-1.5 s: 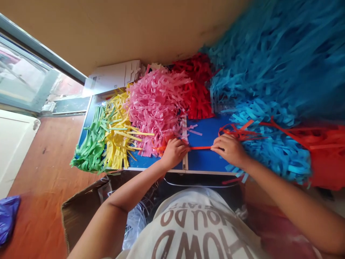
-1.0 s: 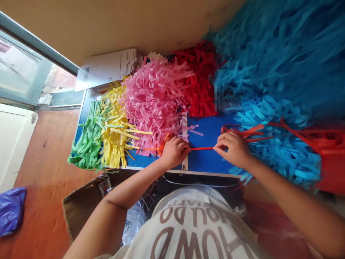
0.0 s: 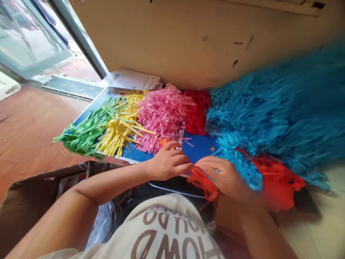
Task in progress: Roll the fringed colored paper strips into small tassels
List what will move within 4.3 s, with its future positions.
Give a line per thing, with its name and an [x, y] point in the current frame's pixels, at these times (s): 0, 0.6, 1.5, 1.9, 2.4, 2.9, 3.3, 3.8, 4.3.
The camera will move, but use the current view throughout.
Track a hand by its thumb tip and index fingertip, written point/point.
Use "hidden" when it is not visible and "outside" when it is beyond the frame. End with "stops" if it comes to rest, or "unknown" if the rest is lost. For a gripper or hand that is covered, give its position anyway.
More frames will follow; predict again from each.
orange fringed paper strip: [195, 173] [181, 167] [169, 174] [171, 173] [177, 171] [182, 169] [185, 173] [186, 176] [187, 180]
left hand: [188, 165]/[192, 165] [188, 163]/[190, 164] [186, 154]/[184, 160] [190, 162]/[189, 164] [190, 168]/[191, 168] [191, 174]/[189, 171] [192, 176]/[192, 174] [199, 182]/[200, 181] [202, 185]/[201, 184]
right hand: [196, 162]/[192, 166] [189, 162]/[192, 161] [218, 137]/[216, 139] [192, 163]/[191, 162] [193, 169]/[194, 170] [194, 171]/[193, 170] [197, 175]/[196, 174] [203, 182]/[201, 181] [205, 186]/[203, 185]

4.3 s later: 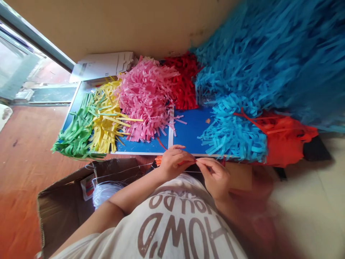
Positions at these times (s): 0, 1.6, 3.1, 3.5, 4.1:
orange fringed paper strip: [175, 162] [190, 164] [157, 161] [176, 163] [176, 163]
thin white string: [193, 171] hidden [228, 186] [207, 174] [211, 174]
left hand: [195, 162]/[194, 162] [199, 155]/[197, 159] [187, 172]/[187, 176] [218, 159]/[220, 162] [228, 111]/[233, 109]

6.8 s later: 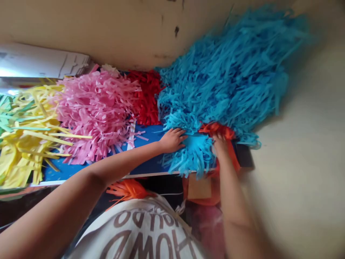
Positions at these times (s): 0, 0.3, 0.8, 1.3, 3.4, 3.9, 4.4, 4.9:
light blue fringed paper strip: [195, 144] [195, 144] [196, 142] [177, 139] hidden [59, 181] [76, 171] [40, 181]
stack of orange fringed paper: [225, 144] [225, 149] [228, 154] stops
left hand: [184, 146]/[187, 136] [189, 149]/[193, 140] [190, 142]/[193, 132] [173, 123]/[176, 119] unknown
right hand: [212, 138]/[216, 131] [213, 128]/[213, 126] [196, 147]/[196, 145] [193, 142]/[195, 141] [138, 161]/[128, 159] [142, 171]/[144, 162] [149, 167]/[149, 158] [156, 164]/[153, 162]

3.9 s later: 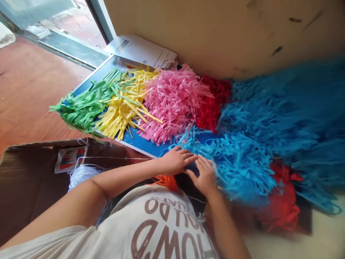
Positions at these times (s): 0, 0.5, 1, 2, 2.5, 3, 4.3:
left hand: [191, 171]/[199, 158] [185, 167]/[188, 162] [204, 182]/[211, 164] [196, 165]/[198, 161] [191, 151]/[189, 150] [193, 144]/[187, 146] [192, 154]/[193, 151]
right hand: [190, 165]/[193, 157] [199, 165]/[201, 157] [203, 165]/[201, 162] [204, 171]/[203, 161] [205, 154]/[203, 154] [206, 151]/[207, 156] [205, 155]/[203, 157]

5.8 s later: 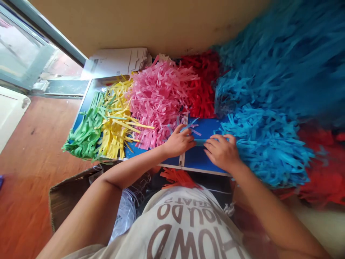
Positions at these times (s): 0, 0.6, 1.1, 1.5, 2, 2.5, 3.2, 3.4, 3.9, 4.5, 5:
light blue fringed paper strip: [200, 142] [200, 143] [201, 143] [201, 140] [200, 141] [201, 142] [200, 142] [202, 139] [218, 198] [195, 182] [189, 167]
left hand: [193, 144]/[194, 146] [189, 143]/[188, 144] [190, 141]/[187, 141] [195, 144]/[194, 144] [194, 139]/[193, 141] [191, 139]/[188, 139] [196, 144]/[196, 144] [197, 143]/[197, 143] [198, 171]/[206, 170] [199, 170]/[201, 166] [193, 161]/[194, 161]
right hand: [208, 145]/[206, 145] [210, 144]/[209, 147] [213, 142]/[216, 145] [208, 142]/[209, 145] [208, 140]/[208, 144] [210, 141]/[213, 143] [207, 142]/[206, 143] [203, 141]/[203, 145] [207, 165]/[203, 166] [202, 165]/[205, 158] [207, 144]/[207, 145]

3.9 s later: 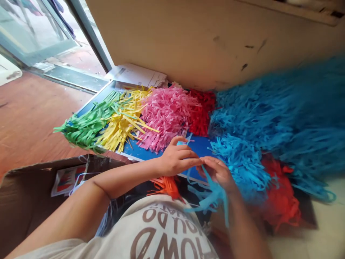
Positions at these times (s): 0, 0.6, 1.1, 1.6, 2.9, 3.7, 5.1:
light blue fringed paper strip: [209, 184] [191, 175] [187, 163] [174, 170] [184, 171] [189, 174] [182, 170]
left hand: [197, 162]/[203, 162] [197, 163]/[197, 163] [194, 156]/[193, 159] [189, 153]/[186, 158] [194, 171]/[195, 171] [199, 179]/[200, 178] [193, 194]/[190, 191]
right hand: [205, 158]/[199, 163] [199, 161]/[201, 159] [203, 148]/[203, 150] [204, 144]/[203, 143] [199, 173]/[200, 170] [202, 178]/[204, 175] unknown

